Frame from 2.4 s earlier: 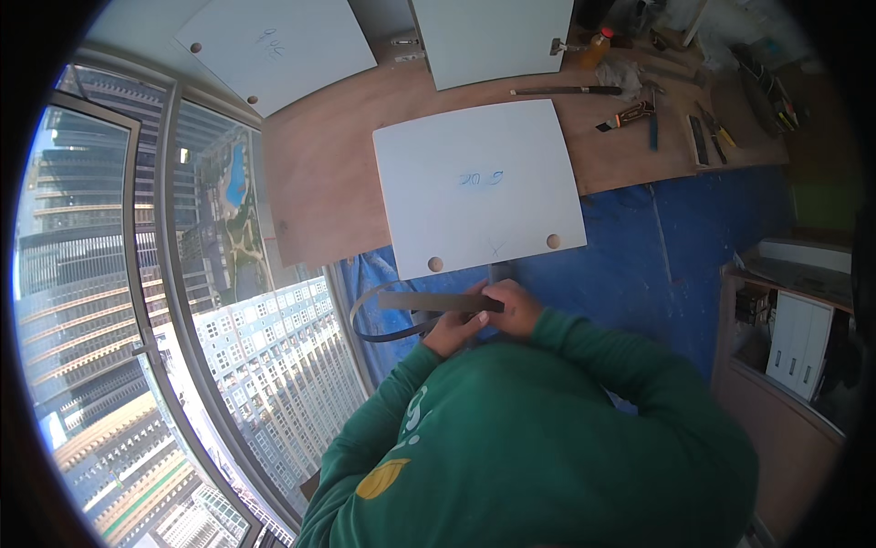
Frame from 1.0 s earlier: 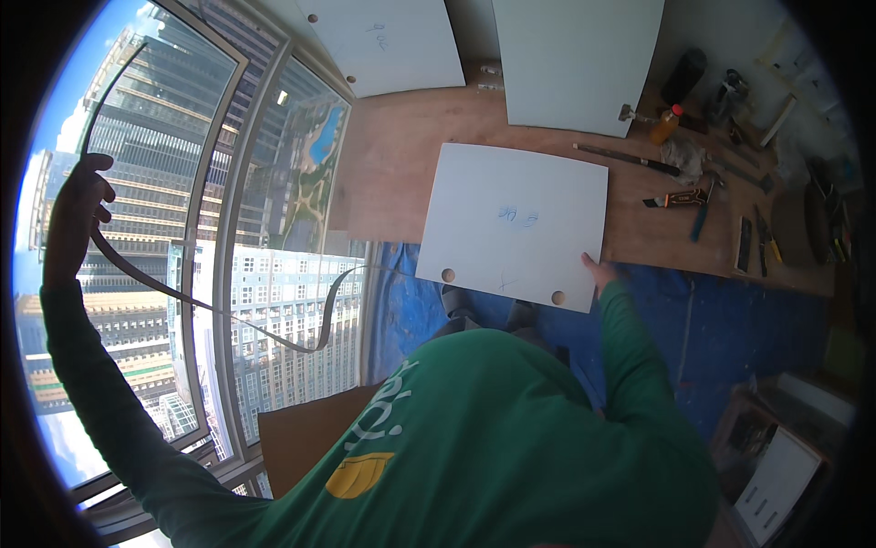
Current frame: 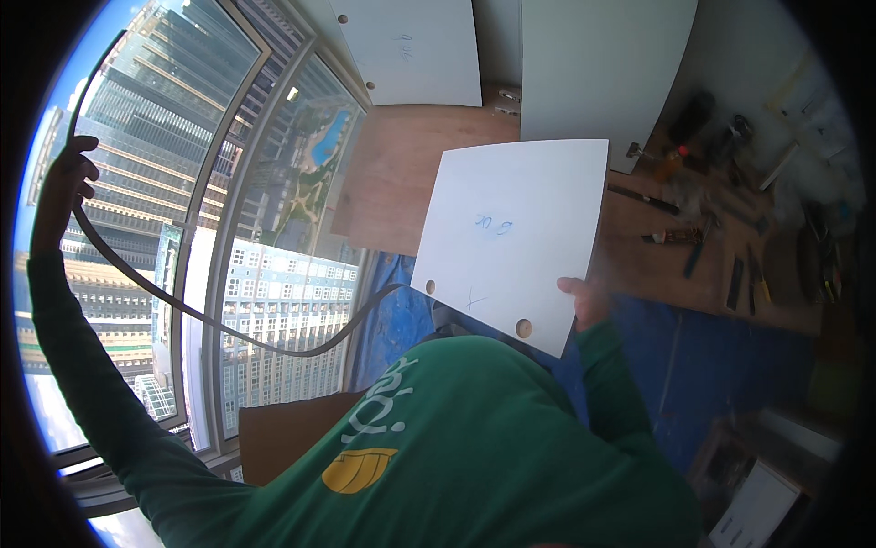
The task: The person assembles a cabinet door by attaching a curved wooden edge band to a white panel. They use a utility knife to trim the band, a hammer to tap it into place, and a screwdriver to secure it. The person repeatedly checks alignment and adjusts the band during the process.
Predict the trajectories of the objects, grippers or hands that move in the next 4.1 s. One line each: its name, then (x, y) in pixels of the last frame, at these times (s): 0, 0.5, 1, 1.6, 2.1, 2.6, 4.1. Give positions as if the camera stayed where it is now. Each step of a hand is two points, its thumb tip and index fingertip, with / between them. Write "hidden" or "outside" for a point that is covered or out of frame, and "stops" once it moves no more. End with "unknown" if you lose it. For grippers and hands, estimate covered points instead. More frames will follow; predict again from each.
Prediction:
white cabinet door panel with dark brown back: (509, 236) (502, 168) (511, 130) (578, 59) outside (661, 74) (538, 239)
long brown edge band strip: (199, 315) (195, 261) (198, 204) (346, 190) (359, 47) (353, 179) (353, 179)
right hand: (564, 280)/(560, 262) (556, 234)/(550, 217) (562, 203)/(557, 183) (735, 188)/(722, 129) unknown

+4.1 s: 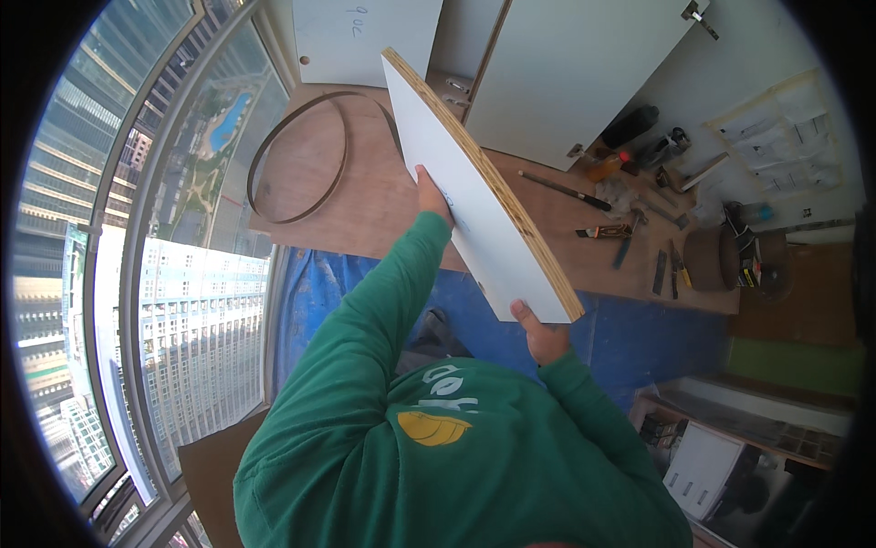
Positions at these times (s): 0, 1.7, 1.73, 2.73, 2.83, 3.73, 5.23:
white cabinet door panel with dark brown back: (479, 205) (350, 219) (349, 221) (346, 208) (344, 206) (361, 194) (357, 172)
black and orange utility knife: (604, 232) (604, 232) (604, 232) (604, 232) (604, 232) (559, 215) (458, 159)
left hand: (416, 165)/(442, 163) (313, 230)/(302, 179) (314, 231)/(303, 181) (303, 217)/(301, 165) (302, 202)/(297, 168) (334, 159)/(322, 136) (329, 207)/(316, 186)
right hand: (512, 303)/(518, 283) (473, 337)/(479, 324) (473, 335)/(480, 322) (560, 277)/(567, 271) (574, 259)/(580, 248) (566, 244)/(558, 231) (462, 204)/(460, 201)

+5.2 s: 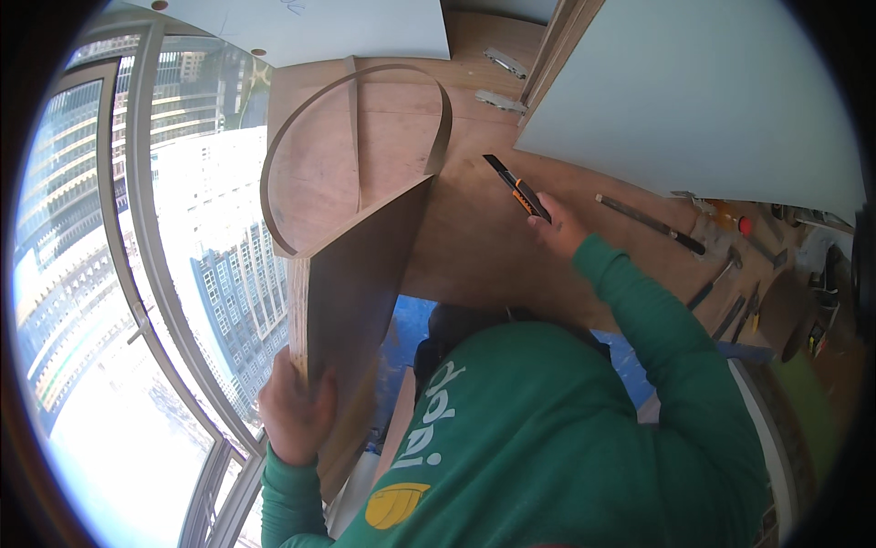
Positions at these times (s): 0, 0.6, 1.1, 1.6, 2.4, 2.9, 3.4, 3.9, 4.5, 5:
white cabinet door panel with dark brown back: (353, 281) (375, 305) (354, 302) (356, 313) (364, 315) (363, 316) (367, 317) stops
black and orange utility knife: (520, 190) (562, 235) (554, 248) (498, 233) (484, 236) (480, 232) (478, 230) (479, 231) (478, 232) (484, 239)
left hand: (324, 373)/(302, 347) (324, 393)/(309, 369) (292, 378)/(285, 356) (307, 369)/(296, 345) (335, 355)/(325, 328) stops
right hand: (527, 219)/(528, 203) (564, 263)/(568, 237) (560, 279)/(566, 251) (518, 259)/(516, 236) (500, 252)/(495, 235) (496, 245)/(491, 229) (492, 240)/(488, 224) (492, 242)/(487, 225) (491, 243)/(485, 227) (497, 248)/(490, 232)

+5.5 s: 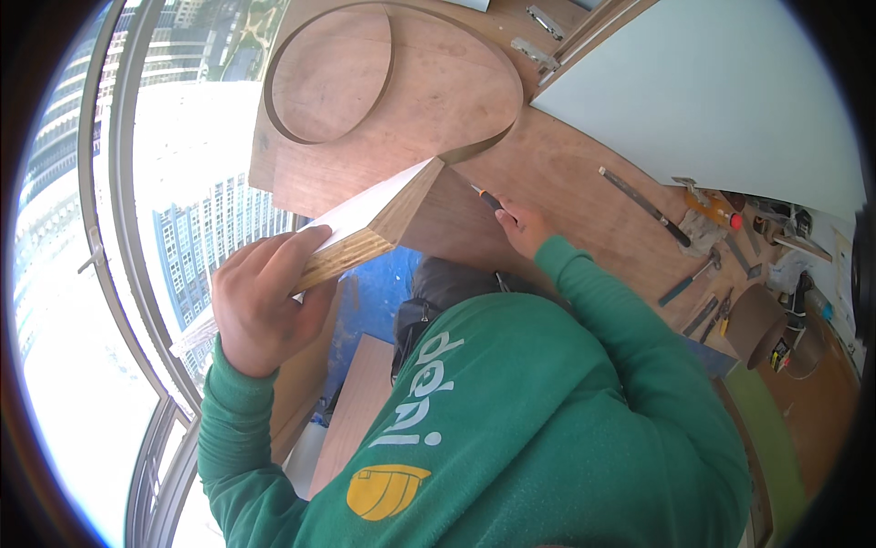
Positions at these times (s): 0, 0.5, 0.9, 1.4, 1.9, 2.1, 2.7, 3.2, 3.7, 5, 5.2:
white cabinet door panel with dark brown back: (372, 222) (373, 225) (374, 221) (369, 221) (369, 224) (369, 225) (366, 221) (366, 225) (371, 225) (359, 242) (361, 242)
long brown edge band strip: (290, 38) (290, 38) (290, 38) (290, 38) (290, 38) (290, 38) (290, 38) (290, 38) (290, 38) (315, 28) (321, 29)
black and orange utility knife: (487, 199) (472, 184) (471, 184) (482, 195) (480, 193) (473, 185) (500, 204) (471, 185) (490, 206) (558, 191) (558, 191)
left hand: (318, 274)/(322, 233) (324, 276)/(325, 236) (322, 274)/(325, 233) (319, 269)/(321, 230) (319, 276)/(322, 235) (327, 266)/(321, 240) (323, 264)/(317, 237) (320, 273)/(321, 236) (319, 274)/(323, 239) (331, 287)/(330, 248) (330, 287)/(329, 251)
right hand: (500, 213)/(496, 194) (484, 197)/(480, 181) (484, 200)/(479, 182) (496, 209)/(492, 192) (494, 211)/(490, 192) (483, 198)/(479, 181) (508, 218)/(505, 198) (481, 199)/(479, 183) (501, 218)/(500, 204) (453, 166)/(458, 167) (474, 141)/(478, 148)

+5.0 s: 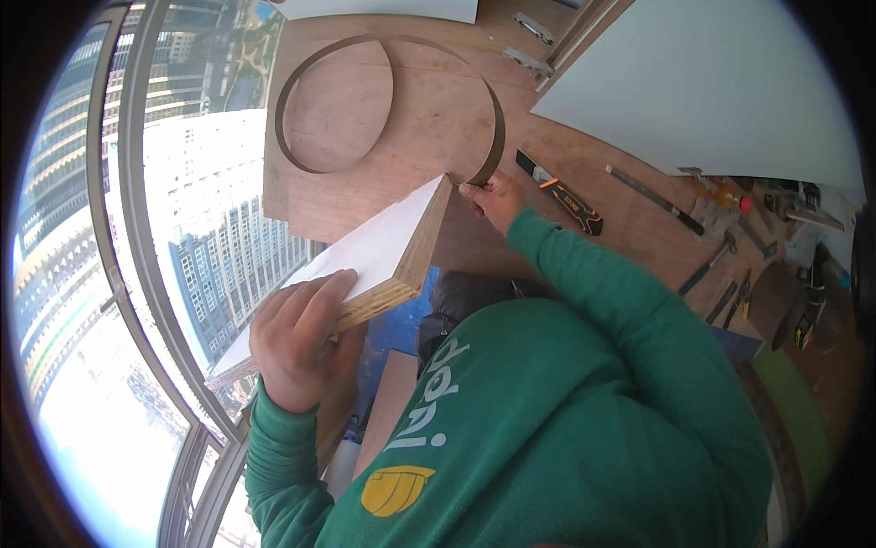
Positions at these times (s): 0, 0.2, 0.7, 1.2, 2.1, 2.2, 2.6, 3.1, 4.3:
white cabinet door panel with dark brown back: (376, 267) (378, 267) (375, 260) (371, 258) (377, 268) (378, 268) (377, 266) (386, 267) (394, 273)
long brown edge band strip: (308, 63) (314, 62) (363, 55) stops
black and orange utility knife: (561, 193) (561, 193) (546, 181) (550, 224) (482, 203) (483, 204) (483, 204) (496, 219) (501, 228)
left hand: (354, 312)/(348, 276) (352, 312)/(348, 279) (346, 307)/(343, 271) (336, 311)/(337, 272) (343, 315)/(346, 277) (344, 317)/(348, 280) (344, 317)/(348, 280) (349, 316)/(355, 280) (357, 322)/(364, 289)
right hand: (461, 180)/(466, 180) (479, 153)/(483, 159) (554, 203)/(563, 172) (557, 243)/(554, 217) (491, 216)/(482, 196) (492, 215)/(482, 195) (496, 217)/(486, 198) (504, 234)/(499, 213) (506, 242)/(501, 220)

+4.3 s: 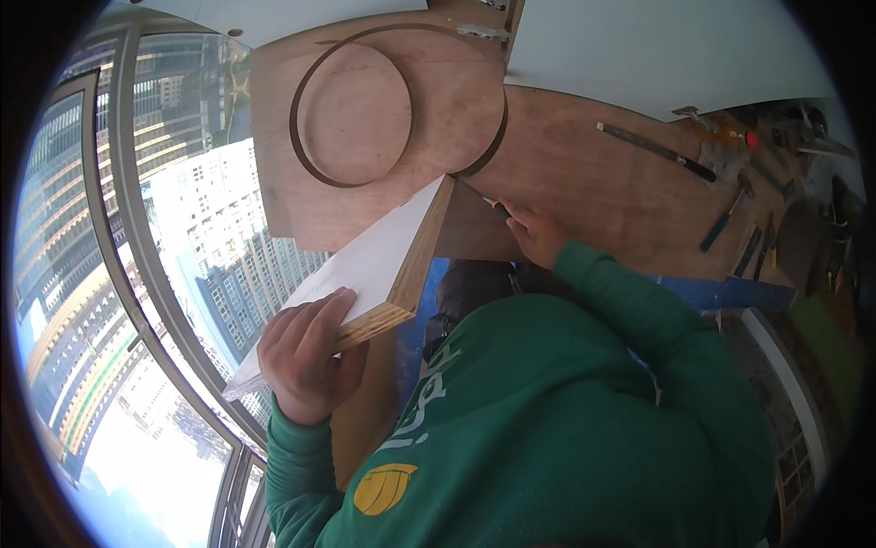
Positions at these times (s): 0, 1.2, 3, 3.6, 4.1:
white cabinet door panel with dark brown back: (376, 274) (381, 282) (383, 287) (374, 290) (351, 304)
long brown edge band strip: (318, 62) (318, 62) (318, 62) (327, 55) (251, 70)
black and orange utility knife: (498, 208) (501, 215) (570, 163) (585, 171) (585, 171)
left hand: (350, 327)/(347, 294) (358, 330)/(356, 300) (352, 345)/(348, 312) (341, 339)/(331, 307) (341, 330)/(309, 304)
right hand: (509, 222)/(500, 200) (511, 228)/(501, 207) (556, 176)/(562, 150) (488, 160)/(476, 145) (484, 115)/(473, 107)

